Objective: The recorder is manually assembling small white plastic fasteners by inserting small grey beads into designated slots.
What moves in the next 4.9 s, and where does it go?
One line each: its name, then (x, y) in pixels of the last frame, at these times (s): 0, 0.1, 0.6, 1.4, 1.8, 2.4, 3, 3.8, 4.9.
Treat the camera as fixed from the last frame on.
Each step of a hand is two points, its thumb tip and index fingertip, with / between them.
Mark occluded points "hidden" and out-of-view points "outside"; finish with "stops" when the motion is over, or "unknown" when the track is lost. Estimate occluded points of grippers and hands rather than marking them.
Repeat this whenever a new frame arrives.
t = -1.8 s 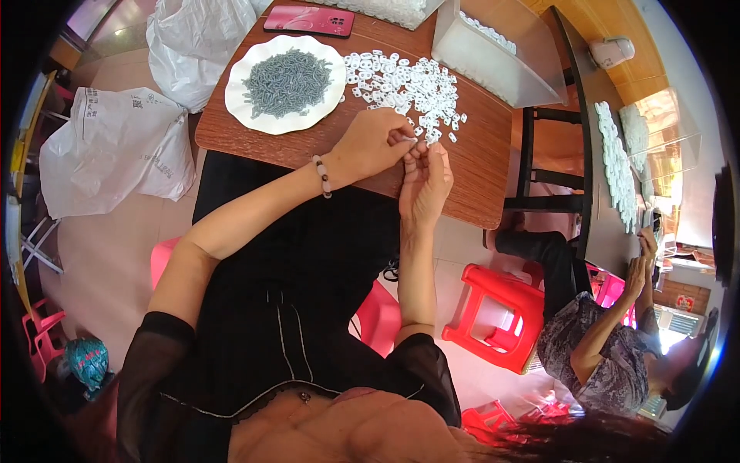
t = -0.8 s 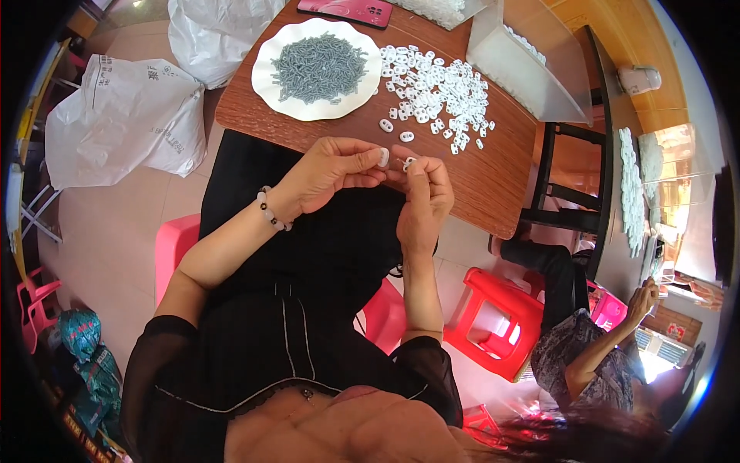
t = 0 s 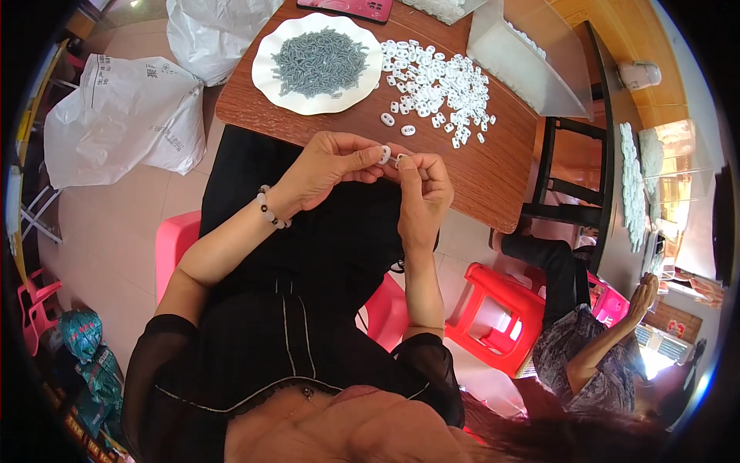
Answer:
white slotted plastic fastener insert: (401, 160) (400, 160) (392, 171) (390, 188) (386, 195) (391, 192) (404, 163) (490, 104) hidden
white oval plastic fastener shell: (384, 154) (385, 154) (386, 168) (388, 182) (387, 190) (390, 188) (404, 161) (489, 103) hidden
left hand: (376, 150)/(385, 153) (378, 151)/(386, 153) (383, 160)/(388, 163) (384, 176)/(387, 187) (385, 188)/(385, 196) (387, 196)/(386, 202) (398, 157)/(400, 172) (389, 138)/(396, 158) (369, 137)/(374, 158)
right hand: (406, 159)/(404, 162) (406, 159)/(404, 162) (393, 174)/(396, 152) (392, 198)/(379, 160) (384, 206)/(375, 168) (385, 201)/(373, 176) (422, 168)/(397, 138) (502, 105)/(491, 93) (408, 95)/(408, 88)

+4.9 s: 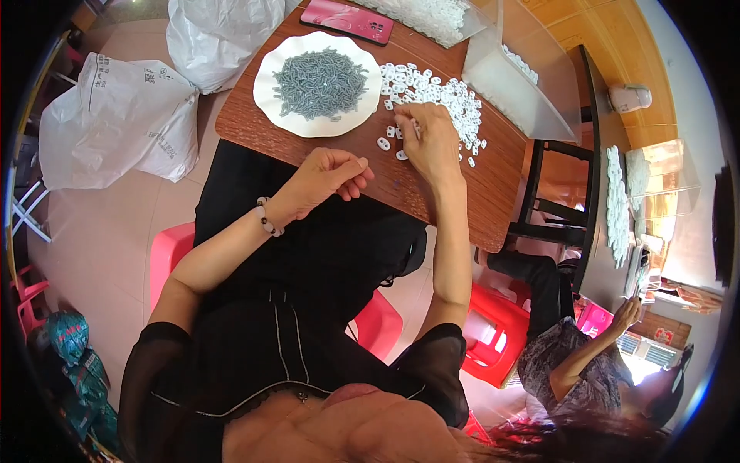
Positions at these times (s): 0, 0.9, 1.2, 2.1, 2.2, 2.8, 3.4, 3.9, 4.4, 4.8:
left hand: (365, 160)/(369, 180) (364, 165)/(373, 170) (364, 165)/(366, 171) (383, 169)/(383, 163) (384, 165)/(383, 161) (379, 161)/(383, 152) (378, 161)/(381, 153) (369, 158)/(380, 169) (354, 168)/(363, 172) (343, 162)/(346, 165)
right hand: (404, 118)/(404, 111) (374, 178)/(372, 157) (374, 172)/(374, 158) (406, 102)/(409, 104) (403, 104)/(403, 101) (411, 108)/(413, 105) (403, 105)/(410, 105) (380, 162)/(381, 161) (369, 166)/(368, 167) (392, 104)/(398, 102)

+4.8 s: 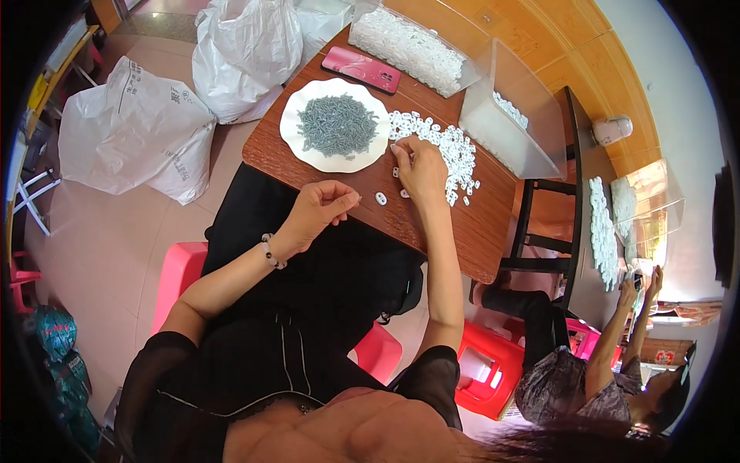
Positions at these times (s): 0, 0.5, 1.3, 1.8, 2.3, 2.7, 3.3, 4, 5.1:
white slotted plastic fastener insert: hidden hidden hidden (406, 179) (387, 212) (387, 212) (383, 215) (381, 214) (375, 215)
left hand: (356, 197)/(358, 200) (354, 198)/(356, 200) (355, 197)/(355, 200) (363, 205)/(363, 207) (369, 211)/(366, 212) (371, 209)/(368, 208) (371, 214)/(367, 215) stops
right hand: (399, 148)/(404, 147) (396, 147)/(405, 148) (398, 151)/(407, 157) (411, 181)/(409, 182) (389, 216)/(387, 214) (393, 214)/(388, 215) (388, 217)/(385, 222) (385, 217)/(384, 221) (377, 217)/(378, 225)

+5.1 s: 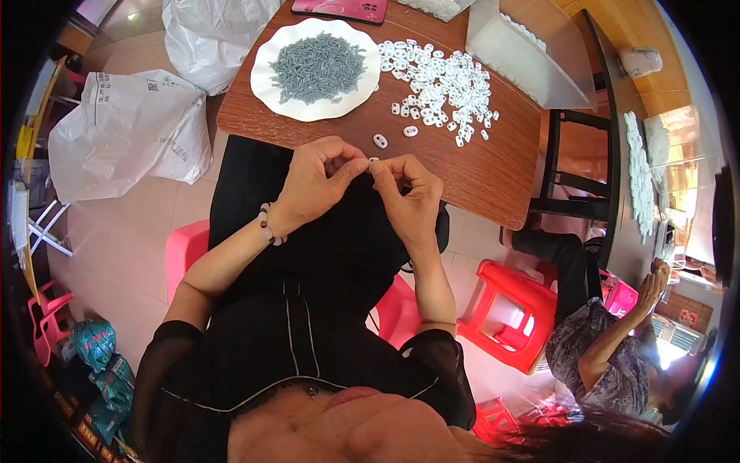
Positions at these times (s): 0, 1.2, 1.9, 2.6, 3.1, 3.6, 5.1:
white oval plastic fastener shell: (380, 141) (380, 141) (380, 141) (380, 141) (380, 141) (380, 141) (398, 173)
white slotted plastic fastener insert: (373, 162) (377, 162) (377, 163) (385, 160) (383, 161) (400, 158) (407, 170)
small grey spring: (369, 163) (370, 159) (373, 162) (379, 159) (377, 160) (391, 157) hidden
left hand: (364, 165)/(361, 164) (363, 158)/(369, 163) (368, 161)/(369, 165) (369, 156)/(375, 161) (369, 160)/(373, 161) (366, 146)/(373, 146) (387, 169)/(397, 169)
right hand: (376, 164)/(379, 172) (381, 163)/(378, 170) (381, 164)/(380, 171) (392, 161)/(389, 168) (387, 162)/(385, 168) (405, 159)/(401, 168) (416, 172)/(405, 177)

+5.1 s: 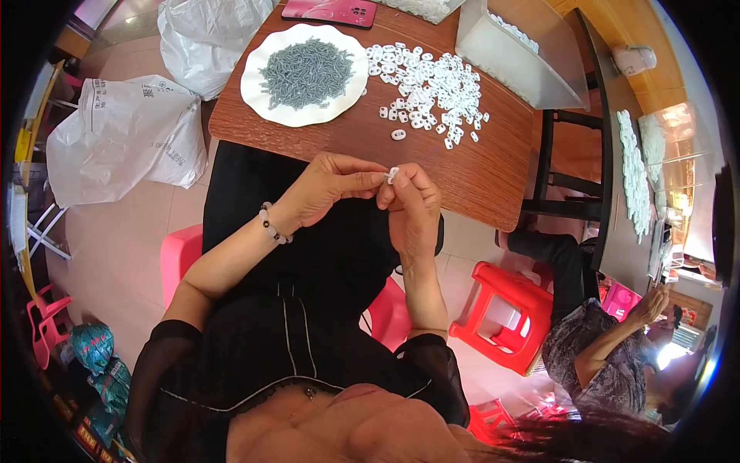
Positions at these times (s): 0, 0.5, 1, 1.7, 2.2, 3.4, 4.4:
white oval plastic fastener shell: (385, 177) (369, 185) (359, 164) (362, 166) (362, 166) (365, 185) (368, 216)
white slotted plastic fastener insert: (393, 174) (382, 170) (379, 175) (380, 172) hidden (370, 190) (369, 221)
left hand: (375, 173)/(385, 173) (365, 189)/(375, 182) (352, 161)/(366, 160) (355, 164)/(366, 162) (355, 165)/(366, 162) (358, 184)/(364, 180) (362, 216)/(365, 218)
right hand: (402, 176)/(392, 181) (393, 172)/(382, 179) (385, 176)/(382, 183) (381, 174)/(382, 182) unknown

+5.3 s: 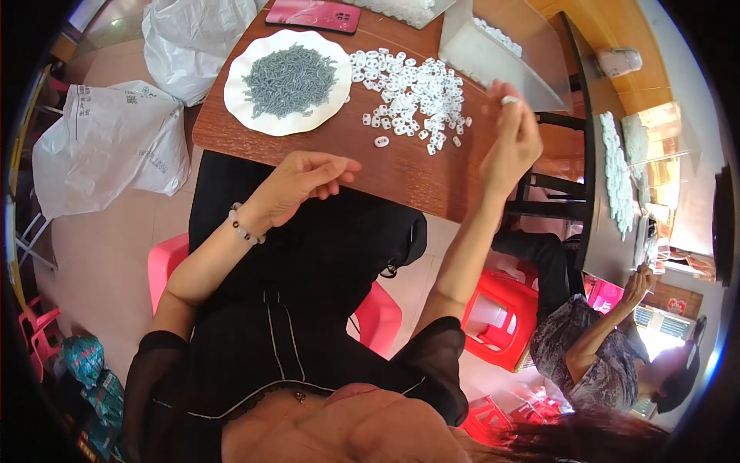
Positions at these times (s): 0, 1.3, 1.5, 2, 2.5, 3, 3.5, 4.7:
white slotted plastic fastener insert: hidden hidden hidden (375, 122) (372, 119) (384, 119) (345, 102) (311, 94)
small grey spring: hidden hidden hidden hidden hidden hidden (299, 81) (305, 95)
left hand: (345, 162)/(356, 171) (325, 169)/(338, 178) (327, 170)/(338, 180) (328, 171)/(339, 182) (318, 148)/(322, 141) (292, 90)/(289, 87) (293, 80)/(293, 79) (303, 95)/(307, 106)
right hand: (509, 103)/(500, 91) (514, 43)/(526, 40) (467, 73)/(465, 71) (384, 129)/(384, 118) (369, 120)/(373, 114) (384, 122)/(384, 114) (342, 107)/(343, 102) (315, 99)/(317, 95)

